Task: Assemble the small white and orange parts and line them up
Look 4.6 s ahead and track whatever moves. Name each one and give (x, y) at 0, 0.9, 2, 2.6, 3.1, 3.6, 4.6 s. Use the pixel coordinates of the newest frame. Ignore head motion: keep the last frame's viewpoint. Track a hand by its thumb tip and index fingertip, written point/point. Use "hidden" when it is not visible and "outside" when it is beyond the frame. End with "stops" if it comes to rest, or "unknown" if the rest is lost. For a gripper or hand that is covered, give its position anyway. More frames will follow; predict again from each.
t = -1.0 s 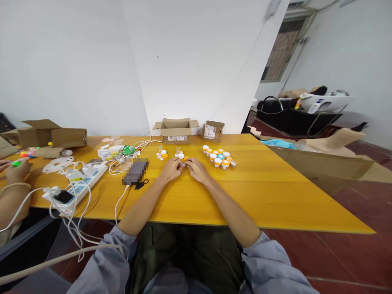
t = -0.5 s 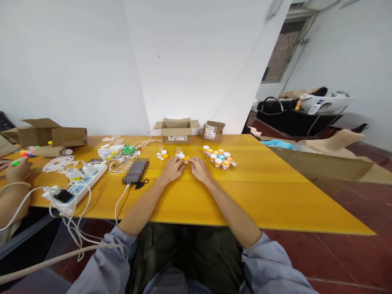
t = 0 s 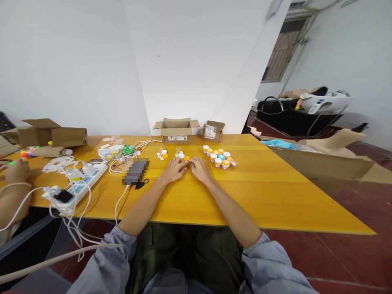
white and orange capsule base: (206, 148) (206, 148) (206, 148) (206, 148) hidden hidden (189, 165)
right hand: (192, 165)/(184, 164) (189, 165)/(185, 162) (185, 166)/(183, 163) (187, 165)/(186, 163) (200, 152)/(198, 148) (207, 156)/(203, 155) (184, 169)/(187, 167)

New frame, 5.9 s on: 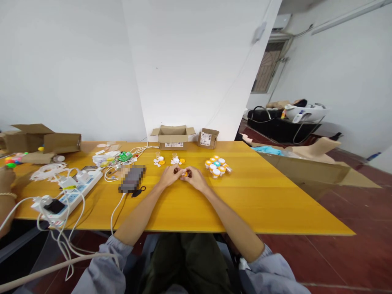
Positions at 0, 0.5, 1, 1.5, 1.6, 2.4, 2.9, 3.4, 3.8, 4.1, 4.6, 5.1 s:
left hand: (185, 170)/(180, 174) (185, 169)/(180, 175) (188, 172)/(187, 172) (186, 171)/(180, 175) (187, 172)/(182, 174) (186, 171)/(180, 174) (187, 171)/(182, 173) (186, 168)/(177, 175) (181, 163)/(177, 170) (179, 161)/(177, 165) (184, 167)/(184, 164) (187, 171)/(188, 166)
right hand: (179, 178)/(183, 175) (179, 178)/(182, 175) (180, 177)/(184, 174) (179, 179)/(182, 175) (179, 178)/(182, 175) (179, 180)/(182, 176) (179, 179)/(182, 175) (179, 179)/(183, 175) (179, 179)/(181, 175) (177, 180)/(180, 176) (182, 170)/(183, 166) (183, 173)/(182, 169)

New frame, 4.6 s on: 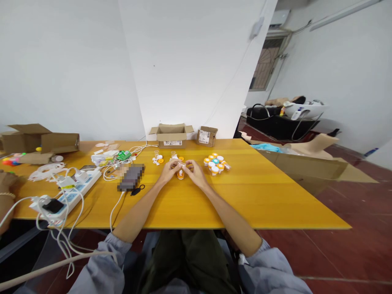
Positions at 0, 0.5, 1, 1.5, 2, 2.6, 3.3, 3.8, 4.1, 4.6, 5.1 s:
white and orange capsule base: (181, 176) (181, 176) (180, 173) (180, 170) (180, 168) (184, 168) (184, 169) (184, 169) (184, 170) (184, 170) (179, 174)
clear plastic capsule cover: (181, 164) (184, 167) (190, 168) (189, 166) hidden hidden hidden hidden hidden hidden hidden
left hand: (183, 165)/(183, 162) (186, 170)/(186, 165) (187, 177)/(186, 173) (186, 174)/(184, 171) (183, 167)/(181, 166) (184, 166)/(183, 166) (184, 169)/(182, 168) (184, 169)/(182, 169) (185, 169)/(183, 169) (185, 169)/(183, 169) (179, 163)/(179, 162)
right hand: (181, 168)/(182, 164) (182, 171)/(181, 167) (187, 171)/(188, 168) (189, 168)/(190, 163) (179, 173)/(178, 167) (180, 172)/(179, 167) (178, 174)/(180, 171) (179, 174)/(180, 171) (179, 174)/(179, 171) (179, 174)/(180, 171) (175, 179)/(176, 173)

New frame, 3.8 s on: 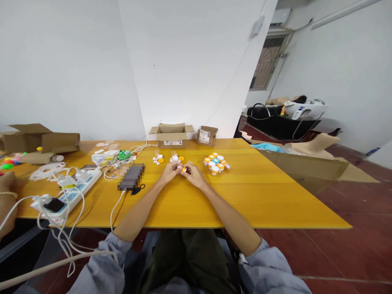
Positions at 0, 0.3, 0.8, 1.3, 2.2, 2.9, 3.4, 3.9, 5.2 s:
white and orange capsule base: (184, 169) (184, 170) (184, 169) (179, 173) (177, 176) stops
small white plastic part: hidden hidden hidden (175, 164) (182, 166) stops
left hand: (185, 168)/(183, 169) (185, 169)/(184, 169) (185, 169)/(183, 168) (180, 163)/(179, 162) (186, 170)/(185, 165) stops
right hand: (179, 174)/(180, 171) (179, 174)/(179, 171) (179, 174)/(180, 170) (175, 178)/(177, 173) (181, 165)/(182, 171) stops

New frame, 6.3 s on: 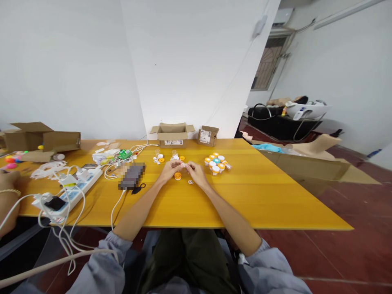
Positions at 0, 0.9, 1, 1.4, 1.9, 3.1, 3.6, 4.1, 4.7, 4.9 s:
small white plastic part: (184, 165) (184, 165) (184, 166) (187, 164) (189, 166) (189, 168) (189, 169) (189, 172) stops
left hand: (185, 166)/(184, 165) (186, 170)/(185, 169) (186, 170)/(184, 169) (189, 172)/(187, 173) (190, 179)/(188, 179) (188, 178)/(190, 177) (188, 178)/(191, 176) (184, 173)/(185, 172) (180, 173)/(180, 174) (182, 171)/(179, 173)
right hand: (183, 164)/(184, 171) (183, 162)/(185, 173) (183, 163)/(185, 172) (188, 162)/(187, 167) (188, 166)/(187, 166) (189, 167)/(188, 170) (193, 165)/(190, 165) (191, 166)/(189, 166) (190, 166)/(186, 166) (188, 167)/(185, 167)

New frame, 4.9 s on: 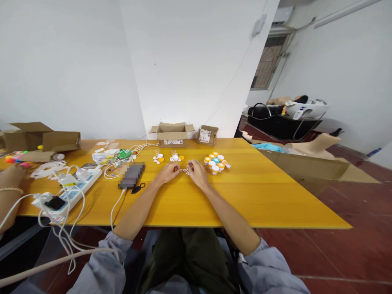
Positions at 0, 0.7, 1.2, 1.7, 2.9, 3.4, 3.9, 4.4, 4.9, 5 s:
left hand: (182, 170)/(179, 172) (185, 162)/(181, 168) (185, 165)/(183, 166) (182, 163)/(182, 165) (181, 163)/(177, 167) (180, 169)/(179, 167) (183, 166)/(182, 165) (183, 167)/(182, 168) stops
right hand: (188, 167)/(185, 167) (177, 173)/(179, 170) (177, 171)/(180, 168) (178, 171)/(181, 167) (180, 171)/(181, 165) stops

